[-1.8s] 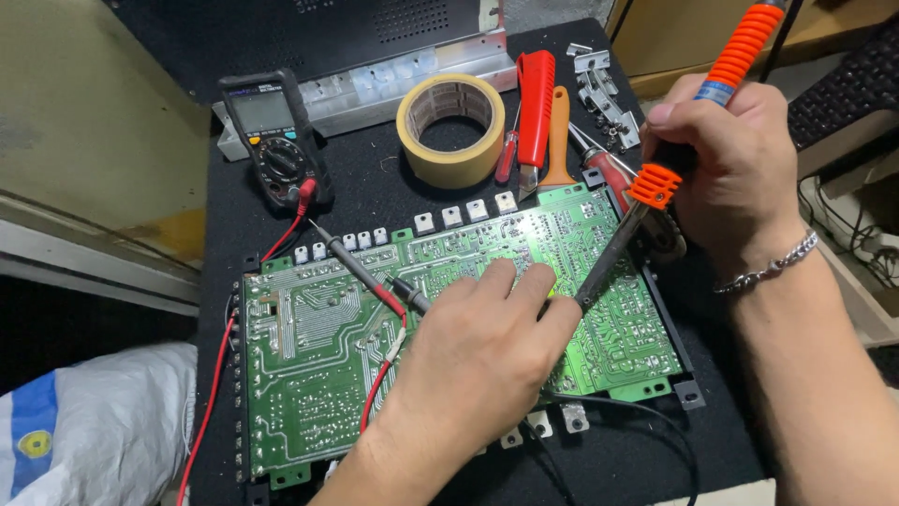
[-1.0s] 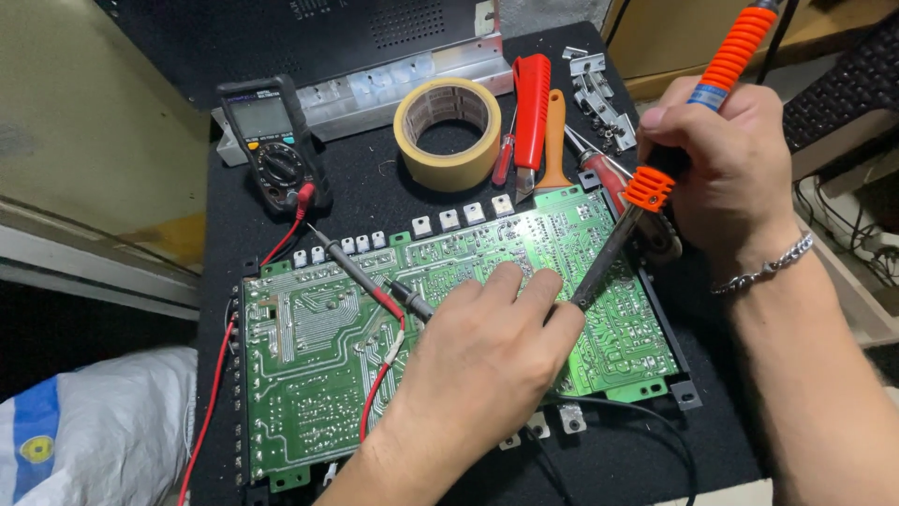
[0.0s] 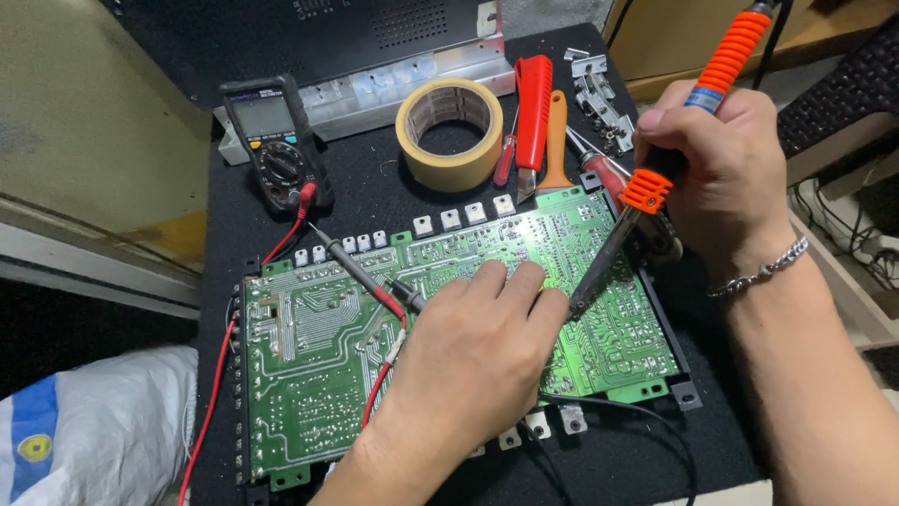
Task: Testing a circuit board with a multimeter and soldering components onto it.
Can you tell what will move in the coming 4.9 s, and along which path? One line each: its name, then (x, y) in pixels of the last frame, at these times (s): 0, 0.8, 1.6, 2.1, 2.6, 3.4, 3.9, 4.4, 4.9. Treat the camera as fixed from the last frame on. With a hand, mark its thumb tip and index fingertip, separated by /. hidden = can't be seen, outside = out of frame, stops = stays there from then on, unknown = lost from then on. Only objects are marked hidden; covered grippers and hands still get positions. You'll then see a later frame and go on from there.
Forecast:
orange-handled soldering iron: (659, 173) (701, 148) (680, 160) (677, 163) (666, 171) stops
blue and yellow solder spool: hidden (519, 320) (508, 315) (505, 300) (527, 308) (529, 312) stops
left hand: (525, 325)/(535, 325) (527, 316)/(515, 280) (515, 334)/(503, 279) (504, 327)/(505, 263) (523, 332)/(525, 278) stops
right hand: (644, 119)/(656, 149) (716, 89)/(714, 112) (682, 102)/(681, 125) (677, 107)/(675, 127) (661, 114)/(659, 139) (652, 119)/(653, 142) (649, 120)/(649, 148) (650, 119)/(649, 148) (657, 116)/(657, 146)

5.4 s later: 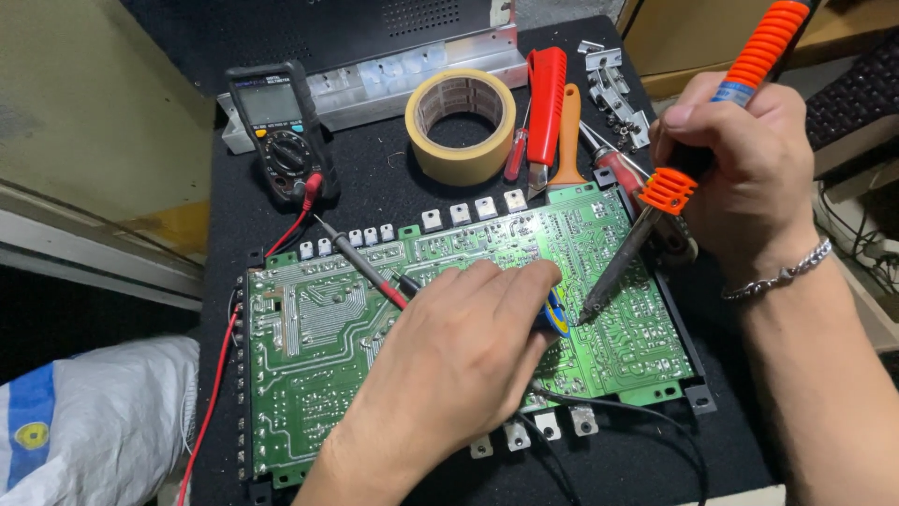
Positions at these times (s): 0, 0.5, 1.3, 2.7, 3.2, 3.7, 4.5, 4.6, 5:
orange-handled soldering iron: (681, 173) (682, 173) (686, 172) (715, 149) (745, 130) (763, 109) (704, 151) (699, 152) (690, 161)
blue and yellow solder spool: (549, 315) (552, 317) (550, 309) (542, 295) (525, 268) (504, 251) (535, 267) (537, 265) (543, 276)
left hand: (538, 328)/(550, 275) (541, 333)/(551, 277) (536, 324)/(546, 273) (530, 311)/(542, 258) (508, 294)/(520, 223) (499, 278)/(494, 216) (512, 273)/(531, 213) (513, 271)/(535, 215) (513, 274)/(539, 223)
right hand: (674, 115)/(673, 145) (673, 115)/(673, 144) (679, 111)/(678, 142) (725, 89)/(725, 109) (770, 69)/(765, 87) (804, 49)/(788, 76) (711, 95)/(704, 122) (708, 97)/(700, 121) (693, 103)/(691, 127)

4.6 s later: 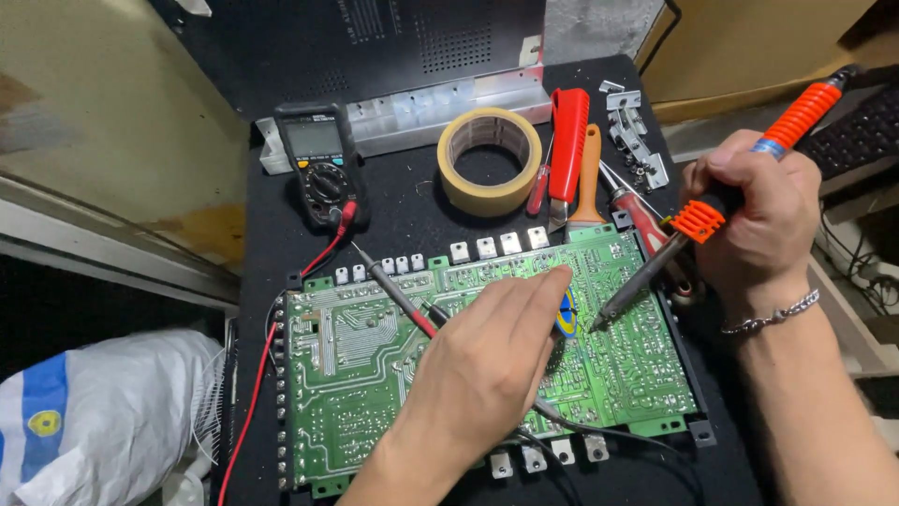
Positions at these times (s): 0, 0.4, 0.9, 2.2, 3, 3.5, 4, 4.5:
blue and yellow solder spool: (563, 315) (568, 324) (573, 330) (576, 335) (576, 336) (578, 339) (574, 333) (578, 339)
left hand: (540, 318)/(563, 270) (540, 320)/(567, 277) (541, 320)/(572, 281) (551, 324)/(575, 284) (551, 324)/(576, 285) (552, 324)/(579, 285) (545, 323)/(575, 281) (555, 324)/(581, 285)

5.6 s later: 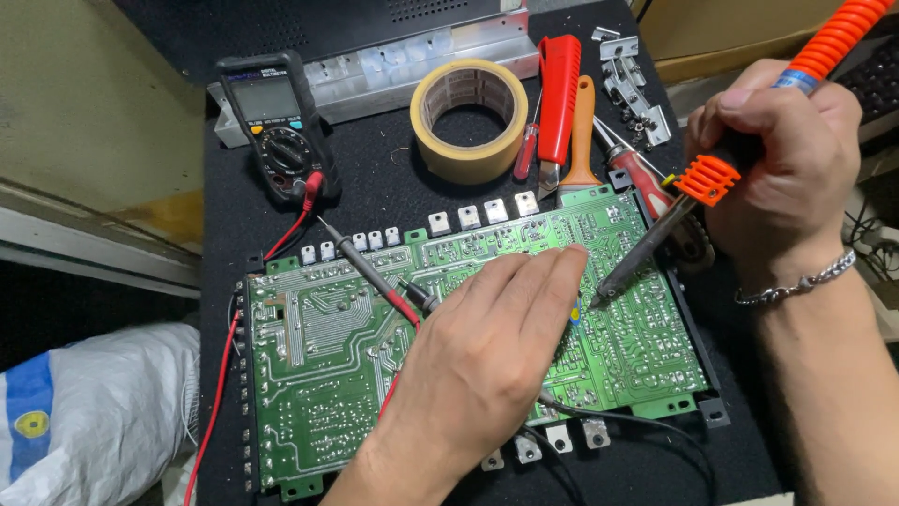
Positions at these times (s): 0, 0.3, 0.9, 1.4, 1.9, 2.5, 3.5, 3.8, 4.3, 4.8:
orange-handled soldering iron: (722, 164) (734, 154) (846, 57) (852, 41) outside (713, 468) outside outside outside outside
blue and yellow solder spool: (575, 312) (548, 278) (510, 255) (427, 234) (266, 492) outside outside outside outside outside
left hand: (545, 299)/(576, 249) (528, 280)/(544, 224) (502, 272)/(506, 226) (433, 252)/(414, 204) (300, 472)/(244, 464) outside/(467, 485) outside/(580, 469) outside/(594, 479) outside/(597, 480) outside/(583, 479)
right hand: (733, 100)/(730, 129) (759, 87)/(752, 118) outside/(853, 42) outside/(860, 40) outside outside/(717, 487) outside outside outside outside

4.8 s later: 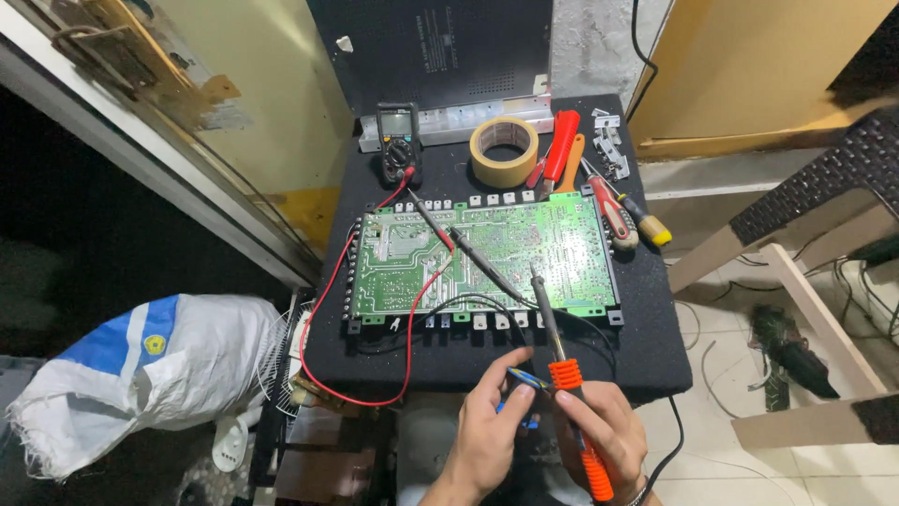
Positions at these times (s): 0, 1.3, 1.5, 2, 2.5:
blue and yellow solder spool: (527, 396) (537, 417) (542, 418) (546, 420) (539, 413)
left hand: (527, 386)/(532, 352) (528, 393)/(530, 380) (533, 394)/(533, 381) (533, 394)/(532, 394) (503, 370)/(518, 377)
right hand: (561, 409)/(562, 393) (564, 402)/(579, 387) stops

